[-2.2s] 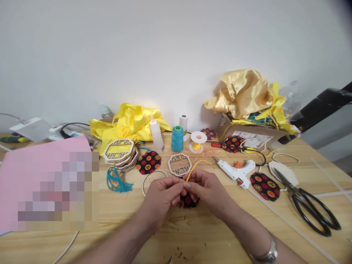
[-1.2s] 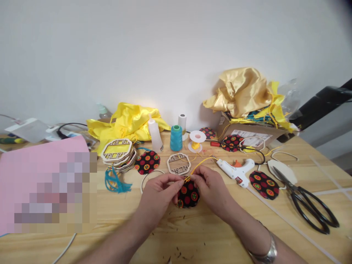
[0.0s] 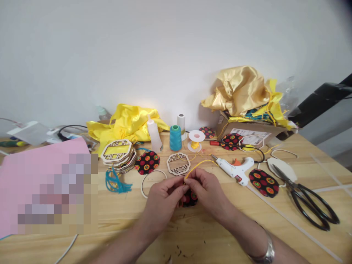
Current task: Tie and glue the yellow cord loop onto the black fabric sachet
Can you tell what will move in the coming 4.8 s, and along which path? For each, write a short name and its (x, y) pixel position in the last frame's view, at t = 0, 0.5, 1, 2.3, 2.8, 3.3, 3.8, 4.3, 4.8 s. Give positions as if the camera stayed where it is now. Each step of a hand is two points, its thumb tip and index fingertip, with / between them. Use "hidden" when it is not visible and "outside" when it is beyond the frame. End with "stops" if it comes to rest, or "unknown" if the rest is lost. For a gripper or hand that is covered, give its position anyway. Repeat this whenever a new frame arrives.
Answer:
left hand: (188, 185)/(192, 178) (186, 183)/(188, 189) (186, 184)/(188, 189) (183, 178)/(182, 180) (183, 179)/(184, 181) (187, 182)/(188, 190) (185, 183)/(188, 188) stops
right hand: (187, 179)/(187, 186) (187, 179)/(189, 184) (184, 181)/(189, 183) (185, 197)/(180, 193) (187, 175)/(185, 184) (186, 177)/(191, 185) (181, 183)/(182, 181) (185, 181)/(184, 185) (189, 178)/(190, 186)

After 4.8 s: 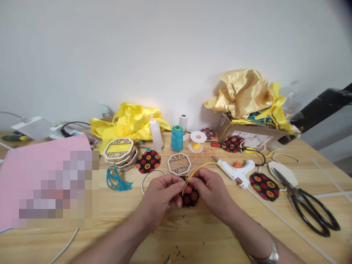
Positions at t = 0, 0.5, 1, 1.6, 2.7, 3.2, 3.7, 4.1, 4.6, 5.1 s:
right hand: (190, 178)/(191, 186) (190, 179)/(190, 186) (190, 179)/(191, 187) (189, 182)/(190, 190) (188, 183)/(190, 191) (188, 186)/(183, 186) (186, 187)/(183, 190) (186, 195)/(181, 190) (184, 181)/(183, 190) (188, 177)/(187, 190)

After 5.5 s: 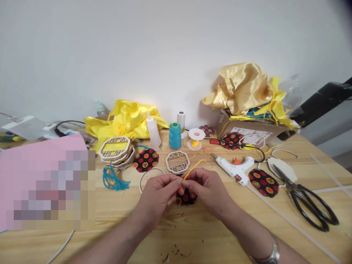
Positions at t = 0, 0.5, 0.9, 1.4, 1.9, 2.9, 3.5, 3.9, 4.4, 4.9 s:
left hand: (184, 180)/(186, 187) (184, 178)/(186, 184) (179, 179)/(183, 180) (184, 193)/(194, 186) (187, 184)/(192, 182) (186, 183)/(187, 187) (184, 181)/(185, 186) (183, 179)/(184, 185) stops
right hand: (184, 181)/(184, 186) (190, 176)/(191, 185) (192, 174)/(192, 181) (186, 178)/(189, 184) (187, 178)/(187, 186) (184, 181)/(190, 184) (185, 174)/(187, 186) (184, 176)/(186, 184) (186, 182)/(182, 186) (184, 173)/(186, 178)

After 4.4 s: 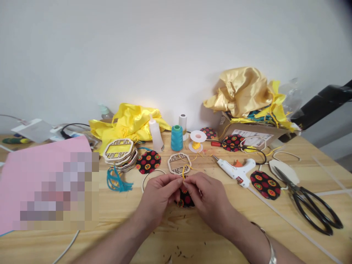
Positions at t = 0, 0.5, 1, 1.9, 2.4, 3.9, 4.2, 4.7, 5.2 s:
yellow cord loop: (183, 176) (186, 179) (186, 180) (187, 180) (187, 179) (188, 178) (187, 179) (187, 177) (194, 199)
left hand: (184, 179)/(186, 184) (185, 180)/(186, 186) (187, 183)/(188, 191) (188, 183)/(189, 189) (188, 183)/(189, 191) (188, 182)/(185, 189) (185, 188)/(188, 193) (187, 192)/(188, 194) (179, 192)/(197, 174)
right hand: (188, 184)/(184, 188) (186, 175)/(188, 180) (186, 182)/(187, 183) (187, 182)/(187, 181) (185, 185)/(185, 183) (192, 177)/(190, 183) (189, 180)/(187, 185) (189, 181)/(188, 185) (190, 188)/(189, 191)

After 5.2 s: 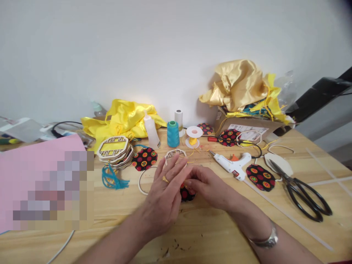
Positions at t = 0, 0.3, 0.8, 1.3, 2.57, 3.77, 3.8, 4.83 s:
yellow cord loop: (190, 194) (190, 196) (190, 189) (190, 183) (167, 196) (166, 198) (165, 198) (163, 213)
black scissors: (300, 191) (300, 191) (300, 191) (300, 191) (300, 191) hidden hidden (200, 205)
left hand: (175, 187)/(192, 169) (182, 192)/(196, 174) (181, 197)/(193, 189) (183, 186)/(190, 186) (177, 180)/(176, 183) (176, 180)/(178, 184) (176, 180)/(178, 184) (180, 185)/(182, 189)
right hand: (186, 183)/(185, 186) (190, 194)/(183, 197) (194, 191)/(193, 196) (190, 179)/(193, 186) (217, 161)/(212, 161) unknown

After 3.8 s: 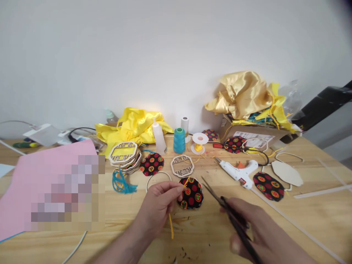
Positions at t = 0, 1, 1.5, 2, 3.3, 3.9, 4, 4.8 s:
yellow cord loop: (174, 204) (172, 218) (171, 216) (168, 211) (169, 217) (165, 230) (165, 232) (164, 233)
black scissors: hidden (209, 212) (262, 186) (303, 198) (304, 202) stops
left hand: (184, 186)/(185, 190) (188, 191)/(190, 195) (184, 186)/(184, 189) (176, 180)/(176, 182) (186, 188)/(188, 191) (187, 193)/(191, 196) stops

